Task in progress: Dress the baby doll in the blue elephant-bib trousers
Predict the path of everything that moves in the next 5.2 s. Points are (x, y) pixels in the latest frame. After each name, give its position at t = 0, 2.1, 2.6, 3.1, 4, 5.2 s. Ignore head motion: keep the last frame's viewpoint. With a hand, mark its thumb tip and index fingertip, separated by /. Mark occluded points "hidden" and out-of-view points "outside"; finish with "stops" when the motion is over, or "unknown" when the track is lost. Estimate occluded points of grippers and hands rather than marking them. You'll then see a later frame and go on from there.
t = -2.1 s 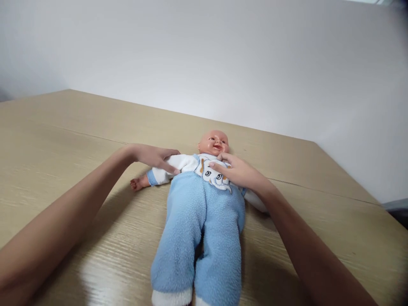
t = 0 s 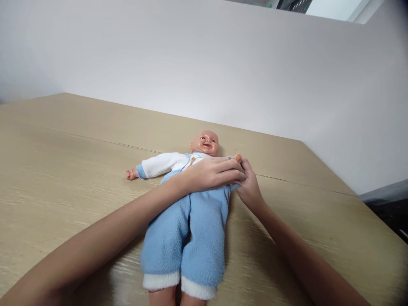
left hand: (237, 181)/(243, 181) (225, 161)/(220, 161) (221, 158)/(222, 156) (216, 159)/(221, 157) (218, 157)/(217, 157) (231, 177)/(229, 176)

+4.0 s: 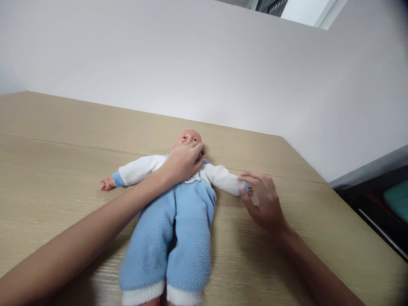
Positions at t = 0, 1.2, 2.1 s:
left hand: (203, 156)/(203, 156) (216, 175)/(214, 175) (227, 170)/(228, 156)
right hand: (239, 190)/(238, 181) (234, 195)/(239, 179) (217, 203)/(211, 187)

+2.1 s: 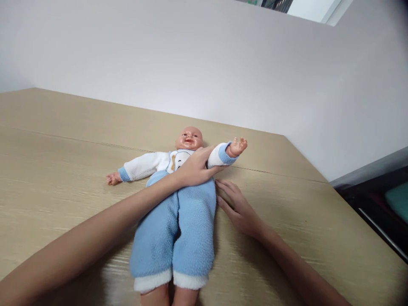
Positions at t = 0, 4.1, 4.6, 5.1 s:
baby doll in blue and white outfit: (182, 187) hidden (175, 183) (186, 186)
right hand: (217, 199)/(212, 183) (222, 211)/(231, 216) (218, 197)/(223, 199) (253, 173)/(236, 176)

